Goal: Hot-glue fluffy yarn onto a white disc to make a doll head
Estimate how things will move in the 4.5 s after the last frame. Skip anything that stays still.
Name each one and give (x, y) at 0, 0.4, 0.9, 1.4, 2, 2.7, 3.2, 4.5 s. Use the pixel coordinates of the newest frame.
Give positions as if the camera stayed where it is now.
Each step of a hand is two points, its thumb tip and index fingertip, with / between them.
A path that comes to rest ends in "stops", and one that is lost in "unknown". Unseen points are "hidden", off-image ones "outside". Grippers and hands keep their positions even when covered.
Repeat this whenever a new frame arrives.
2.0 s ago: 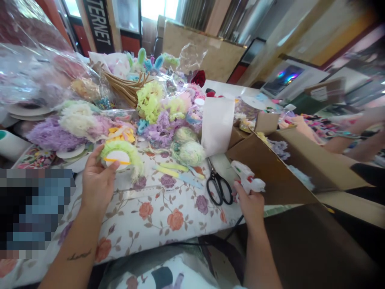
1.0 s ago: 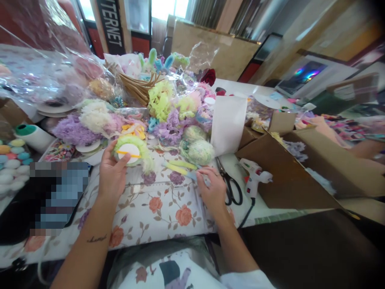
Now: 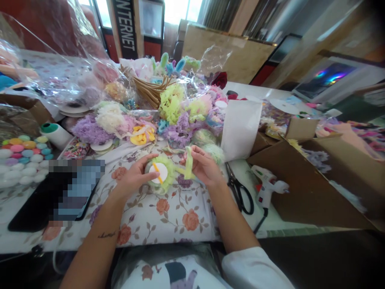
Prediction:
white disc with fluffy green yarn and orange clip: (159, 173) (160, 174) (164, 181) (164, 184) (163, 186) (163, 188) (163, 188) (163, 184)
pale yellow-green fuzzy strip: (189, 164) (183, 171) (170, 168) (167, 173) (166, 174) hidden hidden (165, 172)
left hand: (160, 171)/(159, 154) (162, 173)/(161, 155) (164, 182)/(167, 163) (164, 185)/(171, 167) (164, 187)/(171, 166) (164, 188)/(172, 169) (163, 188)/(171, 167) (165, 184)/(169, 166)
right hand: (190, 152)/(193, 154) (185, 161)/(185, 162) (173, 167)/(175, 171) (168, 171)/(172, 176) (168, 173)/(170, 176) (166, 174)/(167, 178) (164, 174)/(166, 178) (167, 172)/(169, 175)

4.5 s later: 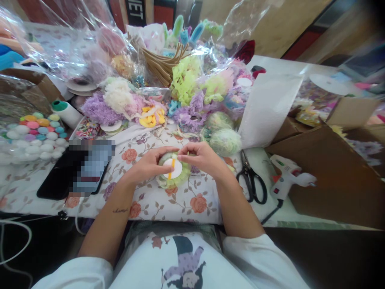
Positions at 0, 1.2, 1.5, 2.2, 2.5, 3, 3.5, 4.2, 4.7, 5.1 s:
left hand: (175, 168)/(179, 150) (176, 166)/(174, 156) (175, 165)/(172, 155) (175, 164)/(172, 153) (177, 162)/(173, 152) (175, 160)/(170, 148) (176, 159)/(172, 149) (177, 162)/(173, 150) (178, 161)/(172, 151) (178, 163)/(171, 154)

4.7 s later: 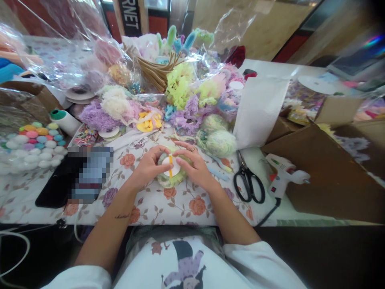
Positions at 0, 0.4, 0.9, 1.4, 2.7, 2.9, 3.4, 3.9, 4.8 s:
white disc with fluffy green yarn and orange clip: (171, 166) (172, 166) (172, 164) (167, 157) (166, 155) (167, 155) (171, 160) (164, 150) (177, 156)
pale yellow-green fuzzy strip: (173, 153) (174, 152) (177, 151) (172, 146) (174, 144) (175, 145) (175, 142) (165, 137) (177, 146)
left hand: (175, 164)/(169, 154) (175, 166)/(169, 157) (174, 163)/(169, 147) (169, 157)/(163, 143) (168, 152)/(164, 140) (168, 152)/(162, 140) (170, 160)/(166, 139) (165, 152)/(161, 136) (166, 155)/(161, 150)
right hand: (177, 158)/(172, 157) (177, 158)/(172, 158) (188, 155)/(185, 155) (181, 156)/(177, 151) (179, 152)/(176, 153) (181, 149)/(179, 147) (176, 140)/(173, 139) (174, 155)/(184, 136) (182, 154)/(188, 137)

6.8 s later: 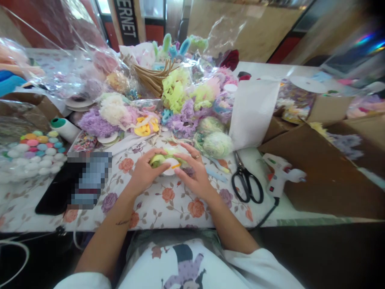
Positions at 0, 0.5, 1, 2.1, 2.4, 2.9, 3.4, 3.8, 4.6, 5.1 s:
white disc with fluffy green yarn and orange clip: (169, 164) (160, 157) (160, 155) (163, 150) stops
white hot glue gun: (281, 172) (281, 172) (284, 172) (191, 175) (189, 174) (192, 173) (193, 174) (192, 172) (190, 173) (189, 174)
pale yellow-green fuzzy strip: (165, 157) (148, 151) (147, 151) (155, 157) stops
left hand: (169, 163)/(165, 155) (160, 156)/(151, 147) (159, 155)/(151, 147) (161, 155)/(161, 150) stops
right hand: (175, 168)/(173, 156) (278, 182)/(288, 183) (269, 176)/(270, 183) (180, 183)/(179, 190) (179, 182)/(182, 191) (180, 182)/(183, 192) (181, 181)/(183, 191) (180, 180)/(183, 191) (179, 182)/(181, 191) (178, 183)/(180, 191)

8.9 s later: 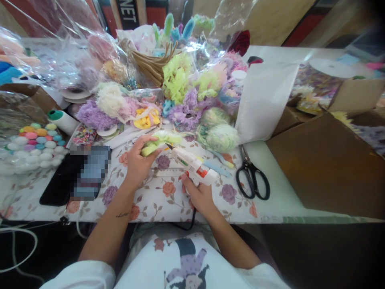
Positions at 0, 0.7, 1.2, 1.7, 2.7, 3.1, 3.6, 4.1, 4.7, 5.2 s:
white disc with fluffy green yarn and orange clip: (160, 144) (160, 143) (156, 143) (161, 149) (160, 153) (167, 158) stops
white hot glue gun: (196, 166) (195, 166) (288, 178) (290, 165) stops
pale yellow-green fuzzy strip: (150, 148) (149, 143) (145, 138) (150, 144) (153, 152) (163, 150) stops
left hand: (161, 148)/(156, 140) (157, 146)/(150, 137) (154, 143)/(143, 135) (160, 149)/(152, 139) (161, 159)/(164, 147) (166, 160)/(165, 148) (167, 158)/(165, 148) (166, 158)/(164, 147) (165, 155)/(165, 146) (166, 154)/(166, 147)

